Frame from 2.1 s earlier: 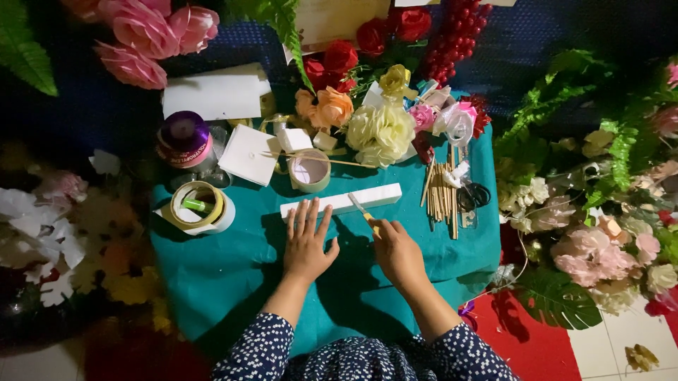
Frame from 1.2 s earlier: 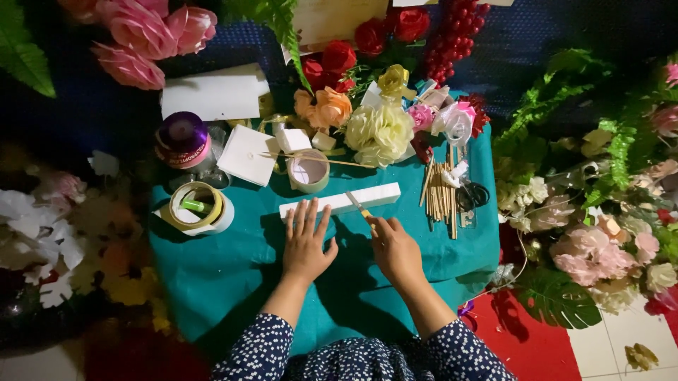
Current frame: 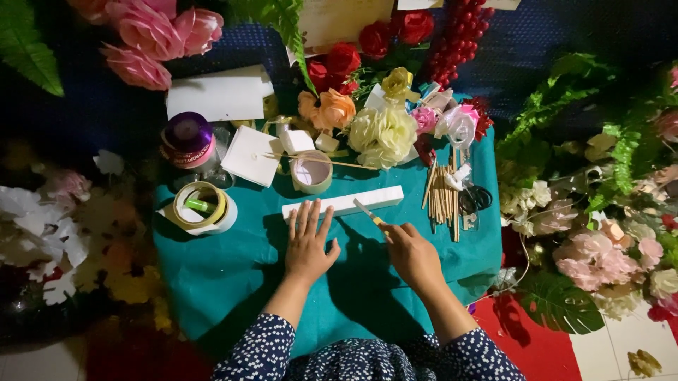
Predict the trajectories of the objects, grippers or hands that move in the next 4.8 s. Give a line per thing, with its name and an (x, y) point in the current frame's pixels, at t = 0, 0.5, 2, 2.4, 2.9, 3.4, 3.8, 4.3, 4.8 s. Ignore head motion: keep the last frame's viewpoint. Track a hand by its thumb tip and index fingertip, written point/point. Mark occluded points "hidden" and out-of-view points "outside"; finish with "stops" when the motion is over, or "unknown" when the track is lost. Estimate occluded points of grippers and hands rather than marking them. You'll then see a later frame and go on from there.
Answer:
yellow-handled knife: (375, 218) (380, 220) (402, 208) (469, 210) (399, 215) (417, 214) (426, 220) (429, 218) (425, 212)
right hand: (389, 238)/(381, 230) (397, 241)/(387, 233) (409, 231)/(405, 217) (463, 216)/(467, 203) (408, 235)/(404, 221) (421, 233)/(421, 220) (428, 236)/(427, 224) (431, 234)/(429, 222) (426, 227)/(419, 226)

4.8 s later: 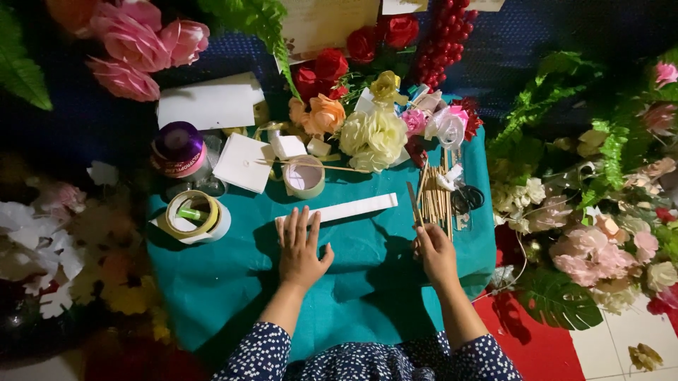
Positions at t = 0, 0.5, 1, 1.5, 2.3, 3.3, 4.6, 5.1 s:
yellow-handled knife: (417, 214) (388, 222) (347, 232) stops
left hand: (326, 245)/(321, 212) (304, 229)/(277, 200) (309, 231)/(276, 202) (274, 225)/(261, 208) (302, 226)/(281, 208) (270, 228)/(259, 212) (317, 234)/(316, 208) (317, 238)/(330, 208)
right hand: (419, 228)/(413, 228) (380, 252)/(384, 237) (354, 262)/(351, 241) (348, 264)/(341, 232) (347, 265)/(341, 233) (347, 262)/(341, 232) (355, 258)/(332, 236) (347, 260)/(337, 230)

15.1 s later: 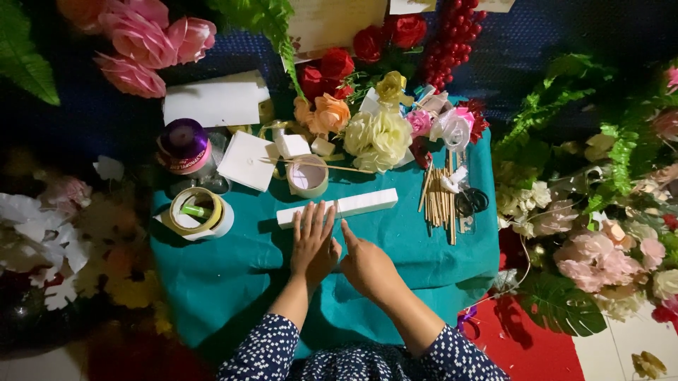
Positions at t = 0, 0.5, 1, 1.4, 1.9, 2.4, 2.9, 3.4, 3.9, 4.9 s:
yellow-handled knife: (341, 218) (341, 218) (364, 220) (420, 214) (414, 208) stops
small white foam block: (293, 145) (293, 145) (293, 145) (293, 145) (293, 145) (293, 145) (293, 145) (293, 145) (295, 146) (284, 215)
left hand: (332, 239)/(335, 207) (330, 234)/(336, 207) (333, 241)/(335, 208) (331, 240)/(335, 208) (330, 240)/(336, 210) (383, 273)/(402, 240) outside (329, 211)/(331, 185) (299, 160)/(291, 134) (278, 235)/(271, 207)
right hand: (353, 261)/(342, 224) (354, 260)/(343, 224) (368, 260)/(376, 218) (420, 229)/(421, 216) (416, 231)/(417, 223) (417, 230)/(416, 226) (415, 231)/(420, 222) (412, 232)/(414, 224) stops

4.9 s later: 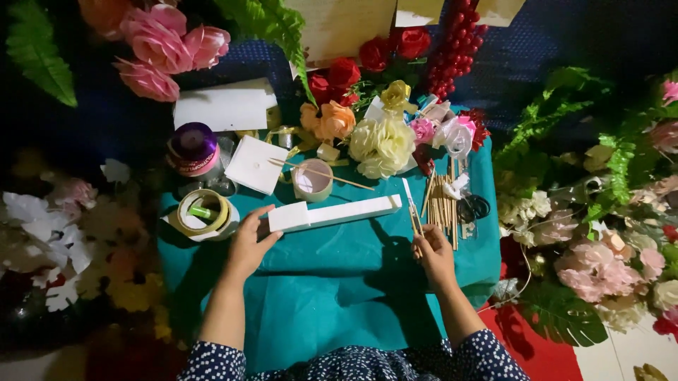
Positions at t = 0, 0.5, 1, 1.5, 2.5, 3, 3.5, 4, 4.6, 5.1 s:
small white foam block: (288, 217) (292, 217) (292, 219) (292, 218) (304, 209) (314, 205) (326, 202) (330, 202) (332, 207) (322, 204)
left hand: (282, 236)/(276, 209) (284, 235)/(277, 206) (287, 236)/(274, 201) (289, 237)/(280, 204) (295, 220)/(298, 194) (312, 216)/(318, 189) (326, 222)/(321, 178) (321, 221)/(322, 183) (325, 225)/(324, 187) (334, 217)/(316, 190)

